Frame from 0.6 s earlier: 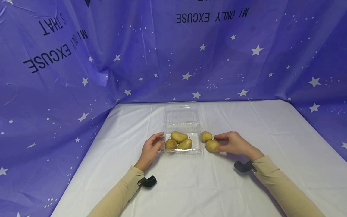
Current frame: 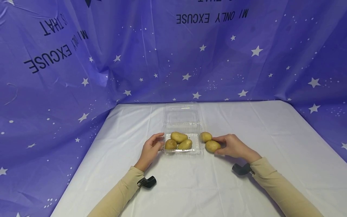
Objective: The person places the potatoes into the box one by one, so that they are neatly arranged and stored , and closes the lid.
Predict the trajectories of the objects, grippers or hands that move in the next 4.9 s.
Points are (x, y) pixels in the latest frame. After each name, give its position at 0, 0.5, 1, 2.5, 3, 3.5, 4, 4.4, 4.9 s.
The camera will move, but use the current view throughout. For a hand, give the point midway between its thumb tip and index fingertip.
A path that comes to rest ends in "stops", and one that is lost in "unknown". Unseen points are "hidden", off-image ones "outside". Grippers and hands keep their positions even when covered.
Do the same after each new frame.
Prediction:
yellow potato: (213, 146) (214, 146) (216, 141) (188, 128) (185, 132) (185, 132) (186, 133) (187, 133) (195, 139)
right hand: (214, 148) (215, 148) (216, 143) (188, 129) (184, 132) (185, 134) (186, 133) (186, 132) (188, 130)

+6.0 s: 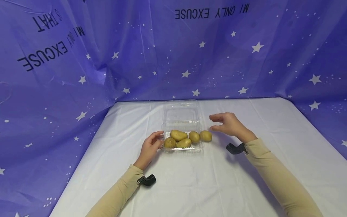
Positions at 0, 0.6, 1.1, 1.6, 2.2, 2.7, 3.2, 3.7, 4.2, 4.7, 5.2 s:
yellow potato: (206, 136) (206, 136) (206, 136) (206, 136) (206, 136) (206, 137) (208, 134) (213, 128) (210, 122) (201, 119) (191, 123)
right hand: (210, 123) (212, 124) (211, 127) (207, 133) (205, 137) (205, 137) (208, 135) (212, 129) (209, 122) (199, 120) (190, 124)

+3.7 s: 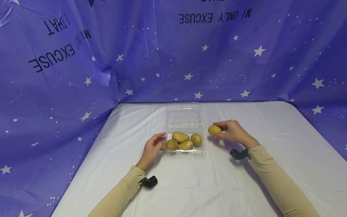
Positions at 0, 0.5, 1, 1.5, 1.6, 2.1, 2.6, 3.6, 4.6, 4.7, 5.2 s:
yellow potato: (215, 130) (212, 124) (203, 121) (193, 125) (191, 126) (186, 133) (186, 136) stops
left hand: (164, 139) (164, 139) (164, 139) (164, 139) (164, 139) (164, 139) (164, 139) (164, 139) (164, 137) (164, 136) (160, 121)
right hand: (214, 131) (211, 124) (202, 122) (192, 126) (190, 127) (184, 133) (185, 134) (195, 128) (203, 127) (202, 127) (202, 122)

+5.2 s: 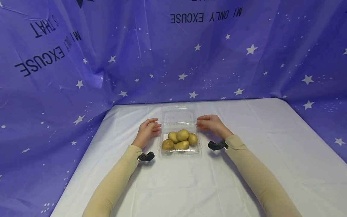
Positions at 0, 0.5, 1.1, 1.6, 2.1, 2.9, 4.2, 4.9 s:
clear plastic box with hinged lid: (179, 131) (180, 131) (179, 129) (179, 127) (179, 129) (179, 136) stops
left hand: (155, 122) (159, 121) (159, 119) (158, 114) (156, 110) (155, 120) (157, 143) (156, 141)
right hand: (197, 121) (197, 120) (196, 119) (197, 113) (198, 108) (200, 119) (200, 142) (200, 139)

